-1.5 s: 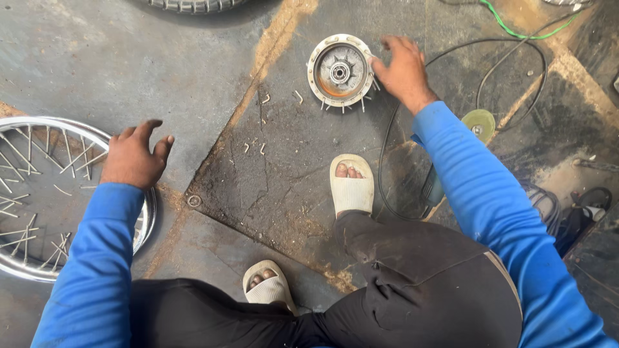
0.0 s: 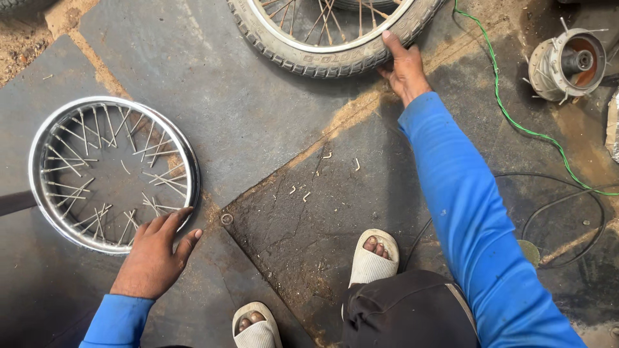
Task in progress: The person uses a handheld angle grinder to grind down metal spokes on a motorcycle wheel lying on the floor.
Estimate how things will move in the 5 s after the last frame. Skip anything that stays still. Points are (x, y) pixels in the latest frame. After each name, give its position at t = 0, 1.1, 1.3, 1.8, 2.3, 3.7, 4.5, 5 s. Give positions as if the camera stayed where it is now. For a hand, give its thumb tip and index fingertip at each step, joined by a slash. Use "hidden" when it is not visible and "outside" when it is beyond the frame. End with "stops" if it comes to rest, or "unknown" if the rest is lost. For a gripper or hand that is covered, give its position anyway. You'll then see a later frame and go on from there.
spoked motorcycle wheel with dusty tire: (334, 15) (343, 193) (348, 202) (357, 225) (386, 243) stops
angle grinder with green disc: (525, 255) (525, 255) (525, 255) (525, 255) (525, 255) (525, 255) (525, 255) (484, 301)
left hand: (198, 234)/(185, 209) (266, 220)/(288, 201) (288, 228)/(307, 213) (316, 246)/(332, 228) (277, 227)/(300, 196) (331, 257)/(328, 228) (326, 288)/(342, 255) (402, 299)/(403, 275)
right hand: (385, 35)/(395, 32) (429, 220)/(455, 201) (414, 235)/(442, 215) (386, 295)/(394, 274) (399, 334)/(396, 308) (404, 236)/(406, 217) (491, 322)/(535, 335) (465, 306)/(473, 294)

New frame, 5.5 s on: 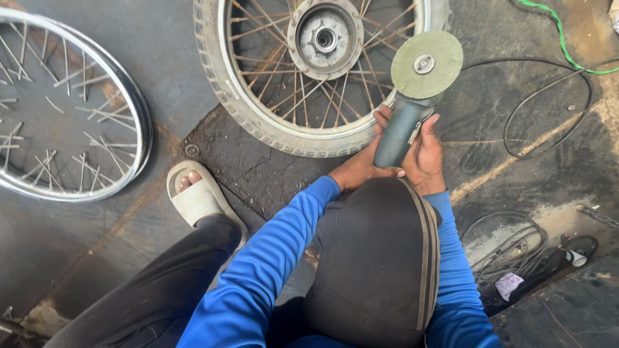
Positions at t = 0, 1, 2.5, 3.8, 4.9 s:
angle grinder with green disc: (410, 108) outside (397, 8) (397, 0) (391, 10)
left hand: (401, 176)/(394, 131) (282, 133)/(267, 98) (291, 136)/(279, 98) stops
right hand: (438, 117)/(400, 105) (393, 32)/outside (388, 36)/(425, 10) (388, 30)/(424, 3) (388, 40)/(422, 7)

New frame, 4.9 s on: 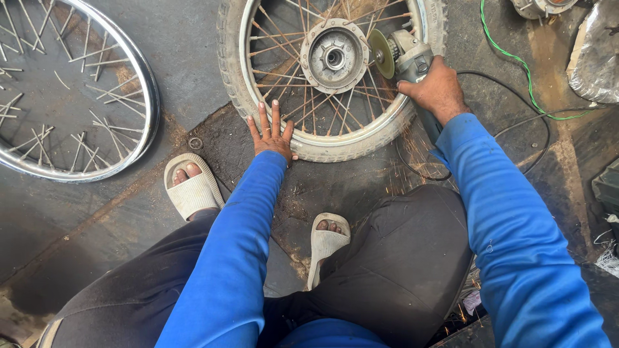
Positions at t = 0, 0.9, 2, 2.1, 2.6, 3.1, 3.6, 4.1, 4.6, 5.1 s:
angle grinder with green disc: (416, 66) (416, 69) (434, 58) (430, 58) (434, 71) (433, 64) (430, 48) (420, 52) (418, 44) (418, 41)
left hand: (298, 155)/(292, 120) (298, 152)/(292, 118) (402, 177)/(400, 169) (393, 184)/(389, 173) (388, 179)/(371, 158) (372, 159)/(340, 130) (306, 133)/(258, 107) (281, 127)/(240, 74) (283, 132)/(240, 73) (285, 133)/(242, 75)
right hand: (402, 87)/(432, 66) (402, 89)/(433, 68) (419, 59)/(440, 47) (416, 62)/(433, 51) (418, 75)/(436, 58) (414, 73)/(433, 58) (413, 68)/(445, 52) (407, 74)/(435, 50) (404, 65)/(432, 44) (405, 60)/(431, 42)

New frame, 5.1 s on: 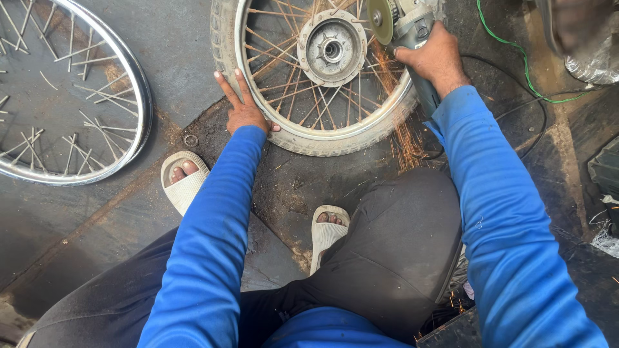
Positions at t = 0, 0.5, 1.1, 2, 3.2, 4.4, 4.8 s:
angle grinder with green disc: (413, 32) (414, 35) (408, 41) (416, 45) (417, 50) (427, 43) (418, 58)
left hand: (279, 129)/(232, 69) (280, 128)/(232, 69) (280, 128)/(235, 70) (281, 128)/(235, 68) (282, 129)/(236, 70) (246, 64)/(227, 8) (278, 154)/(253, 93)
right hand: (400, 53)/(427, 33) (399, 57)/(428, 37) (397, 66)/(425, 42) (404, 69)/(433, 43) (406, 75)/(434, 47) (412, 67)/(438, 47) (408, 83)/(435, 57)

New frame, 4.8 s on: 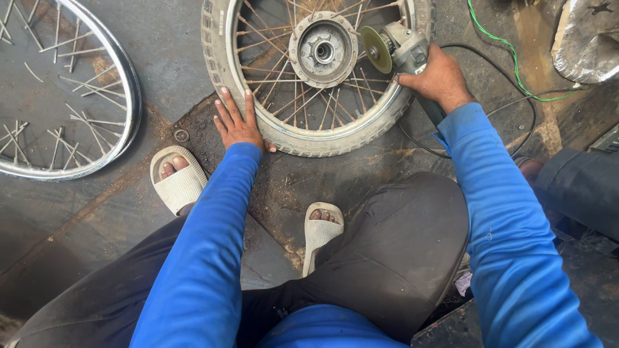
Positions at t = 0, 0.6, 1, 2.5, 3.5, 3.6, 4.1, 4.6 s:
right hand: (401, 82)/(427, 57) (398, 89)/(425, 64) (398, 89)/(425, 64) (404, 77)/(427, 60) (395, 74)/(416, 54) stops

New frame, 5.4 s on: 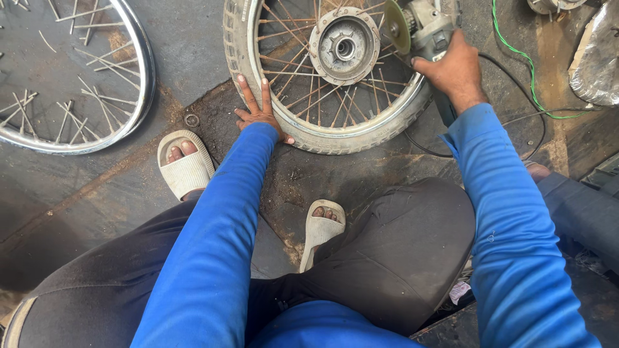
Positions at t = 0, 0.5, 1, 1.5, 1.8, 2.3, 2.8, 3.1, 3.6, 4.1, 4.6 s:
angle grinder with green disc: (433, 39) (427, 38) (426, 37) (425, 35) (425, 32) (424, 31) (424, 32) (428, 39) (424, 22) (424, 15) (437, 36)
left hand: (293, 142)/(263, 79) (293, 142)/(264, 79) (293, 142)/(263, 80) (293, 141)/(264, 79) (293, 141)/(264, 78) (293, 141)/(264, 78) (293, 140)/(264, 79) (294, 140)/(264, 79) (294, 140)/(264, 78) (295, 139)/(264, 75) (287, 101)/(249, 58)
right hand: (417, 63)/(447, 42) (411, 62)/(440, 40) (409, 61)/(437, 39) (411, 59)/(439, 34) (410, 57)/(437, 32) (409, 56)/(437, 29) (409, 57)/(437, 33) (413, 61)/(441, 40) (407, 45)/(434, 23) (405, 40)/(432, 17) (419, 57)/(446, 41)

